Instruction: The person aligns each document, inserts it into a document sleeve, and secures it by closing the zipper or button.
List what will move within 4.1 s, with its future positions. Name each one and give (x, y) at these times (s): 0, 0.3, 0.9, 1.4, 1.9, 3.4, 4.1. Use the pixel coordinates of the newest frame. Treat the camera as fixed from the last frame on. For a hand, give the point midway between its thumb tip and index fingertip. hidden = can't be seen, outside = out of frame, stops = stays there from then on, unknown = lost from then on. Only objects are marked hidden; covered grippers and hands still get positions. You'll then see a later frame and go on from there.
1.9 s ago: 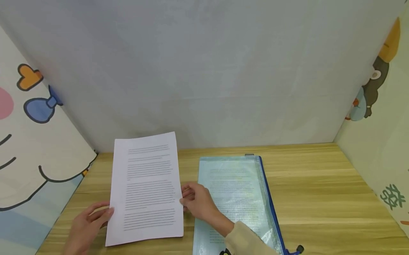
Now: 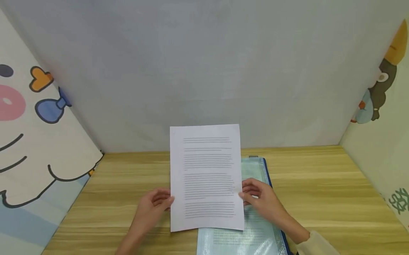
white printed paper document: (206, 176) (215, 174) (225, 172) (233, 174) (235, 188) (246, 180) (257, 183)
left hand: (173, 192) (181, 191) (189, 190) (195, 190) (195, 188) (207, 183) (218, 186)
right hand: (234, 186) (243, 184) (253, 183) (260, 184) (264, 183) (276, 178) (283, 179)

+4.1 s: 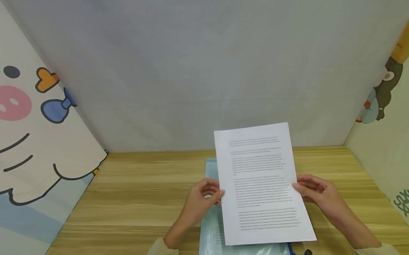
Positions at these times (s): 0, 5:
white printed paper document: (259, 183) (319, 197)
left hand: (220, 186) (259, 200)
right hand: (285, 179) (350, 196)

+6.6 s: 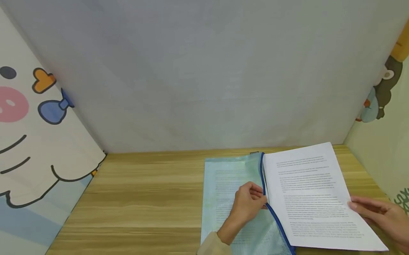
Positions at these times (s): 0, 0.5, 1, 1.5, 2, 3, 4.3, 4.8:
white printed paper document: (311, 198) (310, 197) (309, 197) (312, 194) (307, 198) hidden hidden (298, 197)

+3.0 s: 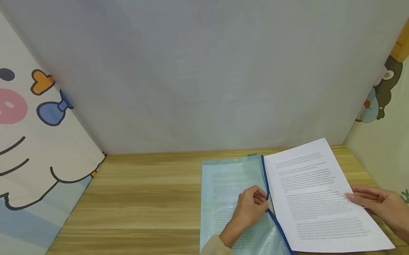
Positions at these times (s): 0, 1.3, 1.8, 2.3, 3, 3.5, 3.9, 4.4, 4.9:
white printed paper document: hidden hidden (298, 198) (287, 199) (279, 200) (272, 201) (267, 202) (259, 203) (252, 203)

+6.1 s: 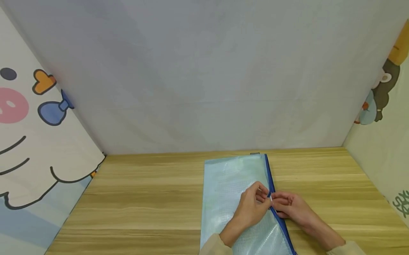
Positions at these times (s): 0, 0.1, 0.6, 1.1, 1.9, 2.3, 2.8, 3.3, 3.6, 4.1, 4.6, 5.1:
left hand: (263, 193) (263, 193) (261, 193) (261, 193) (262, 193) (264, 196) (267, 203) (267, 212) (268, 222) (268, 236) (269, 245) (269, 243)
right hand: (265, 195) (265, 196) (263, 198) (261, 198) (264, 199) (269, 193) (273, 196) (274, 204) (275, 211) (277, 228) (279, 242) (275, 235)

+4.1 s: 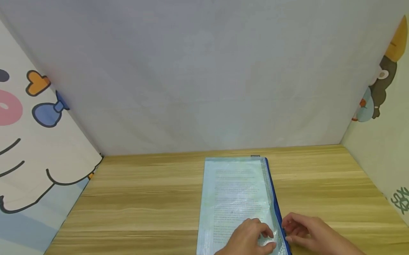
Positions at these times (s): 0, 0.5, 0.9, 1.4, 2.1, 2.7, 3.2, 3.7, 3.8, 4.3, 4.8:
left hand: (267, 235) (268, 244) (268, 242) (272, 241) (268, 238) (269, 231) (267, 235) (266, 236) (267, 237) (265, 235) (264, 233)
right hand: (276, 227) (278, 241) (274, 234) (275, 231) (276, 229) (276, 227) (277, 230) (274, 225) (274, 225) (275, 224) (276, 219)

